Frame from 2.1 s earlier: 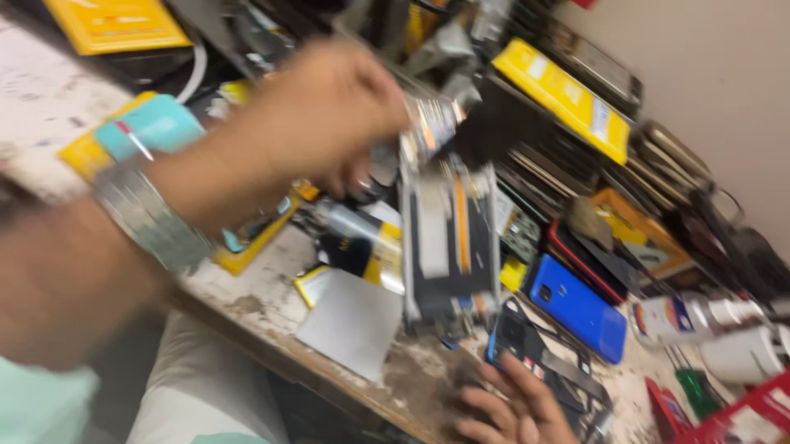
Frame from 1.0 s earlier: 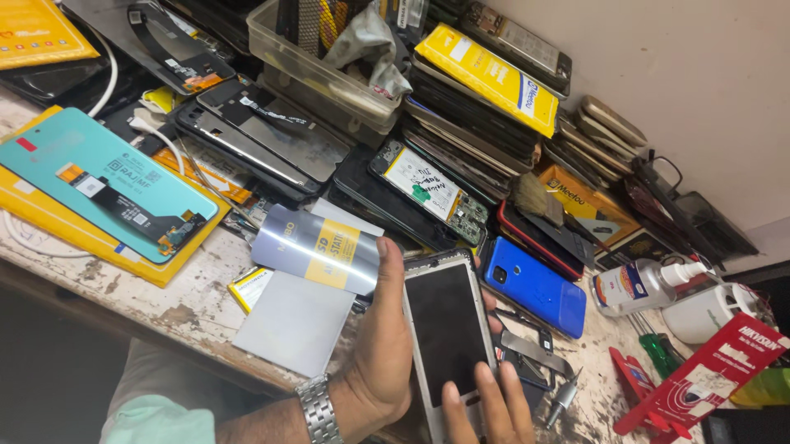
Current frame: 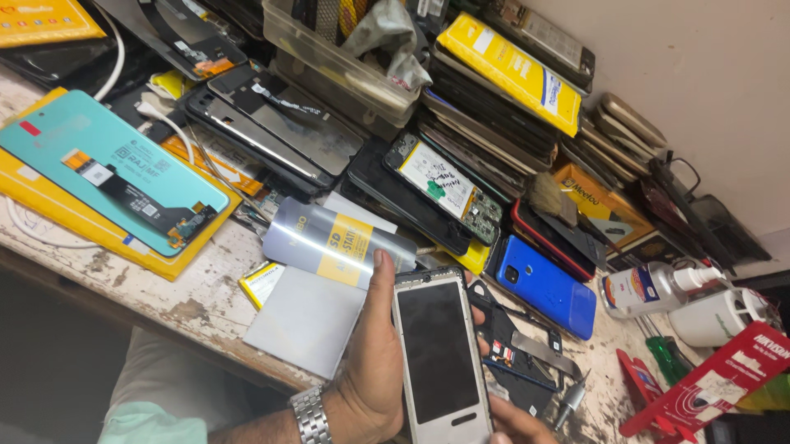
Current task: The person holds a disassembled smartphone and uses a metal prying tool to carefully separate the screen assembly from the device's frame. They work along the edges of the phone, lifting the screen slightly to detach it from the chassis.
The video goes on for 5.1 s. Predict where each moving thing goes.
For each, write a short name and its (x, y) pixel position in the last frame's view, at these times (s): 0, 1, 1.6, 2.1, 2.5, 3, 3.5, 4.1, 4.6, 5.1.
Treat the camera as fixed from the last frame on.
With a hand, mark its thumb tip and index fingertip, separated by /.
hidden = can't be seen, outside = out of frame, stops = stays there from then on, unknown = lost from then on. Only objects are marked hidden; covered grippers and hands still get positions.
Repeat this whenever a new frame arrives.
disassembled smartphone chassis: (442, 360) (471, 351) (435, 310) (415, 303) (253, 293) (226, 277) (254, 297) (462, 299) (620, 243) (750, 179)
left hand: (377, 255)/(467, 284) (422, 256)/(496, 283) (371, 227)/(447, 243) (339, 226)/(406, 223) (184, 210)/(296, 222) (148, 207)/(256, 216) (172, 215)/(282, 226) (416, 223)/(491, 247) (571, 169)/(638, 204) (704, 100)/(774, 137)
right hand: (493, 426)/(490, 403) (507, 363)/(511, 378) (574, 399)/(579, 392) unknown

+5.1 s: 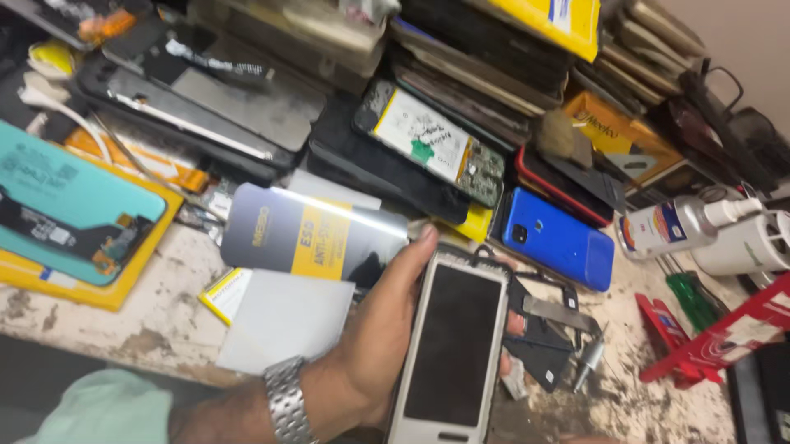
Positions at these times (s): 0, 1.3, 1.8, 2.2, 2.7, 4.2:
disassembled smartphone chassis: (452, 355) (483, 114) (471, 146) (476, 178) (491, 193) (508, 244)
black metal tweezers: hidden (507, 22) (491, 54) (505, 85) (539, 110) (584, 144)
left hand: (422, 233)/(506, 279) (468, 32)/(536, 39) (463, 64)/(516, 81) (476, 89)/(531, 109) (491, 100)/(559, 131) (499, 125)/(601, 157)

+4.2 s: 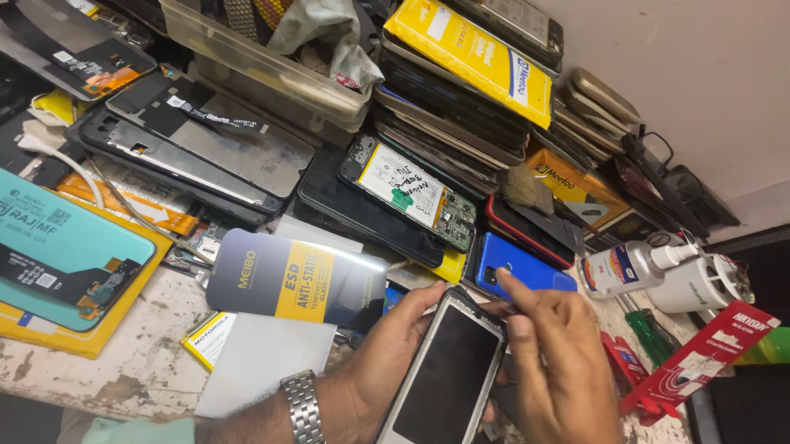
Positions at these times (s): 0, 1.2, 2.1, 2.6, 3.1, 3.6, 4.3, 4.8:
disassembled smartphone chassis: (444, 380) (450, 395) (457, 393) (454, 391) (446, 391) (439, 394) (445, 391) (438, 394)
black metal tweezers: (494, 308) (482, 308) (485, 306) (473, 312) (469, 311) (461, 317) (462, 319) (440, 350)
left hand: (438, 286)/(506, 316) (452, 297)/(507, 336) (459, 294)/(519, 334) (458, 293)/(508, 330) (450, 296)/(496, 335) (446, 298)/(491, 334) (448, 292)/(499, 330) (447, 300)/(512, 325)
right hand: (513, 317)/(505, 277) (497, 325)/(498, 303) (499, 325)/(500, 305) (494, 332)/(493, 310) (484, 332)/(485, 313) (476, 332)/(477, 315) (479, 336)/(479, 315) (463, 365)/(461, 344)

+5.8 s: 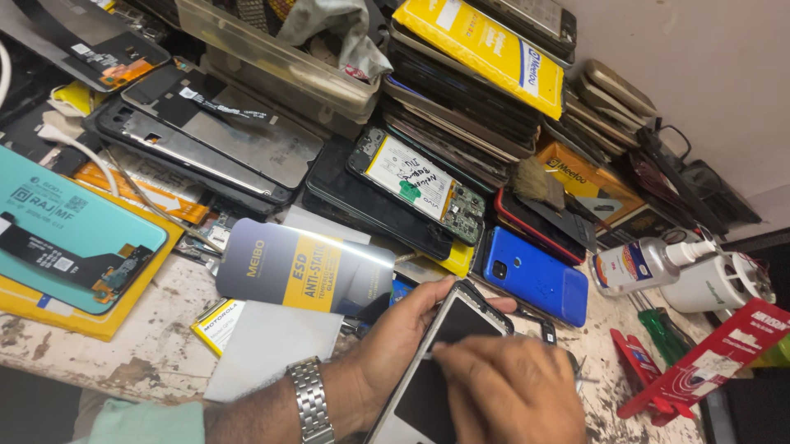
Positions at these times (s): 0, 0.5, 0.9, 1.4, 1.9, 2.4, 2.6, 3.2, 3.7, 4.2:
disassembled smartphone chassis: (434, 375) (435, 383) (429, 374) (431, 394) (428, 414) (421, 437) outside (459, 435) (453, 436) (422, 420)
black metal tweezers: (430, 355) (441, 344) (412, 376) (421, 379) hidden hidden hidden hidden hidden hidden
left hand: (451, 286)/(513, 313) (450, 292)/(516, 319) (442, 287)/(503, 314) (441, 302)/(498, 328) (435, 317)/(490, 346) (430, 334)/(484, 363) (416, 348)/(467, 376) (434, 340)/(494, 352) (393, 367)/(456, 325) (360, 334)/(433, 307)
right hand: (454, 371)/(445, 350) (464, 368)/(458, 342) (442, 390)/(428, 366) (438, 414)/(427, 390) outside outside outside outside outside outside

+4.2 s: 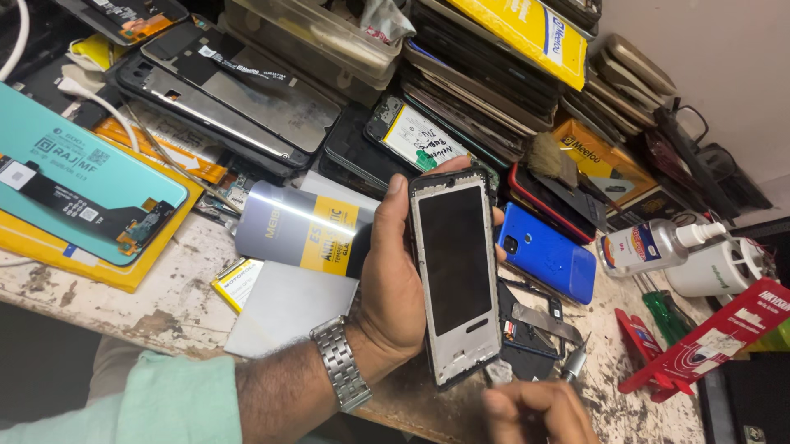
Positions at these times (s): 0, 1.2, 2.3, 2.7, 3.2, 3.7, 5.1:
disassembled smartphone chassis: (457, 279) (475, 269) (454, 222) (449, 211) (444, 193) (446, 175) (435, 146)
black metal tweezers: hidden hidden hidden (512, 204) (549, 198) (517, 185) (495, 162)
left hand: (392, 177)/(471, 162) (430, 170)/(498, 180) (405, 144)/(480, 179) (411, 134)/(478, 155) (409, 118)/(470, 126) (419, 106)/(471, 114) (413, 91)/(459, 93)
right hand: (499, 384)/(514, 386) (447, 383)/(469, 382) (495, 285)/(492, 288) (528, 236)/(534, 205) (539, 210)/(547, 185) (497, 170)/(509, 155) (474, 140)/(482, 133)

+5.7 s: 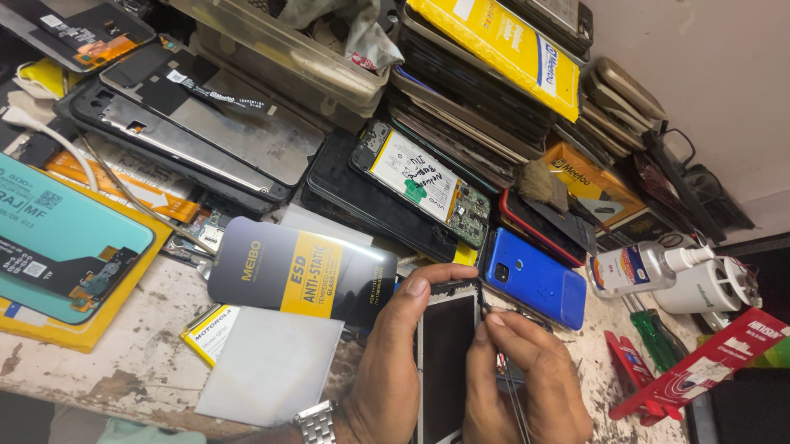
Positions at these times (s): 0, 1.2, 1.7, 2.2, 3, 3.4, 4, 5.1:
disassembled smartphone chassis: (448, 372) (455, 386) (464, 410) (472, 421) outside outside outside outside
black metal tweezers: (511, 388) (534, 357) (544, 381) (542, 388) (573, 437) (560, 412) outside outside
left hand: (413, 282)/(473, 280) (424, 296)/(481, 294) (431, 309)/(491, 306) (433, 312)/(497, 310) (455, 343)/(519, 339) (455, 339)/(518, 334) (454, 365)/(519, 345) (495, 367)/(553, 344)
right hand: (480, 320)/(495, 321) (504, 305)/(532, 310) (496, 342)/(533, 328) (507, 355)/(545, 343) (528, 392)/(566, 388) (531, 373)/(563, 370) (530, 412)/(565, 423) outside

